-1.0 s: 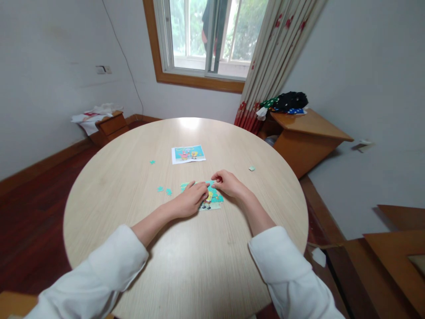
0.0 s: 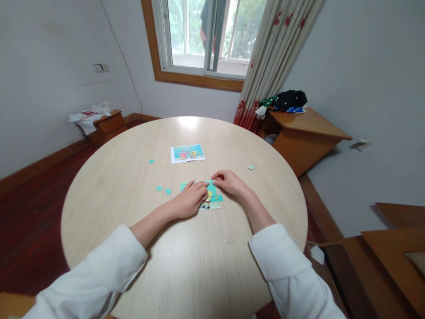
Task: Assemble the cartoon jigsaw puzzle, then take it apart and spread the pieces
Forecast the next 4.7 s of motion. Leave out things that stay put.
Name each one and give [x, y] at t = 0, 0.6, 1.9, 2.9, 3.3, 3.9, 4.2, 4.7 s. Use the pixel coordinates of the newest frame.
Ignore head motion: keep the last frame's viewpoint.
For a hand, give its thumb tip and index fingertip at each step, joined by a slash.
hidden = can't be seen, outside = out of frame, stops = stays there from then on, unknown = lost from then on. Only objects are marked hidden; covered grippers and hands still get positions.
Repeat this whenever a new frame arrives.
teal puzzle piece: hidden hidden [202, 184] [214, 181] [217, 186] stops
left hand: [204, 196]/[206, 203] [204, 196]/[206, 202] [204, 185]/[201, 186] [199, 183]/[197, 185] [207, 205]/[212, 195] stops
right hand: [212, 183]/[211, 182] [212, 183]/[211, 182] [208, 173]/[209, 173] [211, 180]/[211, 178] [216, 184]/[215, 181] [214, 185]/[214, 183] stops

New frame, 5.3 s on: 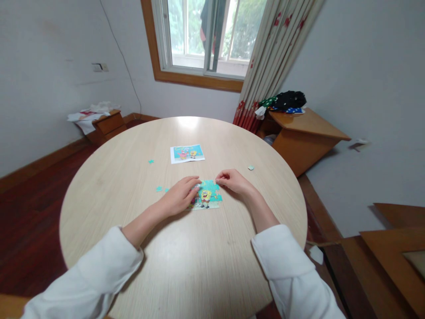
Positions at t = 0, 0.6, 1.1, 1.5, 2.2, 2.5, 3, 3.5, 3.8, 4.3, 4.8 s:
teal puzzle piece: [159, 189] [159, 189] [158, 187] [160, 186] [175, 187] [178, 188] [178, 188] [178, 188] [178, 188] [178, 189] hidden
left hand: [198, 188]/[202, 186] [163, 181]/[157, 183] [159, 191]/[158, 188] [161, 190]/[159, 188] [177, 188]/[176, 188] [179, 189]/[179, 190] [178, 188]/[178, 190] [178, 188]/[178, 190] [178, 189]/[178, 192] [168, 188]/[168, 184] [168, 190]/[164, 189]

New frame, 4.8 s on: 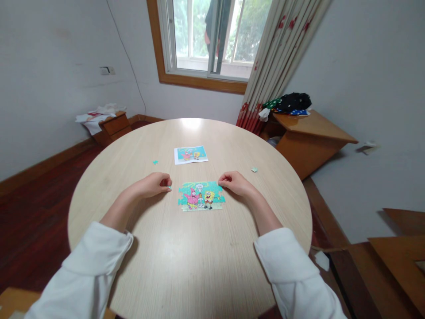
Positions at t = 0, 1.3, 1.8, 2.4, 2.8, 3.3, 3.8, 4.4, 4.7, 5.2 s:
teal puzzle piece: [170, 188] [178, 195] [179, 194] [180, 195] [182, 194] [182, 195] hidden hidden hidden hidden
left hand: [172, 190]/[168, 189] [182, 194]/[176, 194] [181, 194]/[177, 194] [180, 194]/[176, 195] [183, 194]/[173, 193] [179, 196]/[170, 192] [182, 196]/[171, 192] [161, 167]/[161, 171] [157, 167]/[160, 161] [155, 169]/[159, 167]

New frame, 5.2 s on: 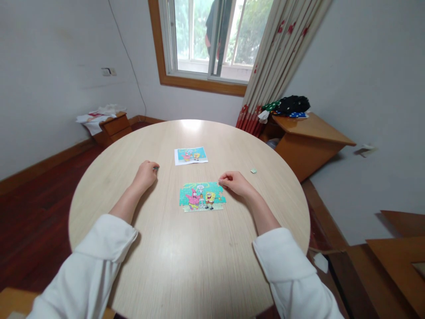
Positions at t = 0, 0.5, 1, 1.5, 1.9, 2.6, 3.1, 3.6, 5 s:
teal puzzle piece: [155, 168] [157, 171] [168, 169] [196, 186] [200, 187] [222, 193] [221, 194] [221, 194] hidden
left hand: [155, 170]/[159, 168] [155, 171]/[158, 169] [167, 168]/[168, 169] [201, 187]/[194, 185] [202, 188]/[196, 187] [182, 198]/[171, 192] [182, 198]/[171, 193] [182, 198]/[171, 192] [181, 179]/[173, 187]
right hand: [219, 183]/[220, 184] [219, 182]/[220, 184] [219, 181]/[219, 183] [202, 184]/[200, 182] [198, 190]/[200, 188] [220, 194]/[223, 192] [220, 195]/[223, 192] [220, 195]/[225, 192] [248, 173]/[246, 170]

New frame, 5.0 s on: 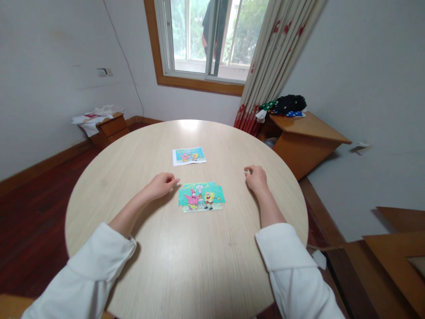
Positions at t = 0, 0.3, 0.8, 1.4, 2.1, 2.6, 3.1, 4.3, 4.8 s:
cartoon jigsaw puzzle: [201, 197] [201, 197] [201, 197] [201, 197] [202, 196] [196, 185] [194, 183] stops
puzzle corner piece: [247, 171] [241, 170] [200, 177] [193, 182] [213, 177] [216, 187] [213, 191] [214, 190] hidden
left hand: [180, 180]/[171, 187] [179, 177]/[172, 185] [189, 175]/[198, 183] [194, 183]/[198, 185] [202, 205]/[199, 206] [192, 193]/[193, 192] [190, 190]/[191, 189] [185, 174]/[185, 178] [189, 182]/[195, 179]
right hand: [246, 172]/[244, 169] [242, 172]/[238, 169] [199, 180]/[198, 173] [194, 180]/[194, 182] [208, 172]/[211, 175] [213, 186]/[213, 184] [211, 191]/[214, 189] [214, 182]/[220, 183] [206, 177]/[211, 180]

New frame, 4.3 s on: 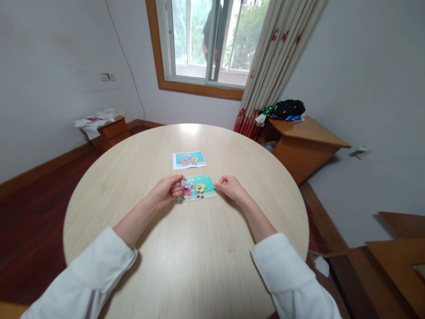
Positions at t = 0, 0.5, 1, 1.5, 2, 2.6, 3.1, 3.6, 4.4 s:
puzzle corner piece: hidden [190, 189] [191, 188] [172, 180] [173, 179] [174, 180] [173, 180] [173, 181] hidden
left hand: [185, 178]/[185, 182] [189, 186]/[195, 183] [193, 188]/[189, 191] [171, 178]/[171, 180] [173, 177]/[173, 179] [174, 179]/[175, 180] [174, 179]/[173, 181] [172, 181]/[171, 183] [185, 174]/[202, 185]
right hand: [214, 186]/[220, 187] [206, 181]/[211, 185] [194, 189]/[191, 187] [194, 203]/[188, 193] [195, 202]/[188, 193] [195, 202]/[188, 193] [194, 202]/[188, 193] [194, 201]/[188, 193] [190, 195]/[184, 192]

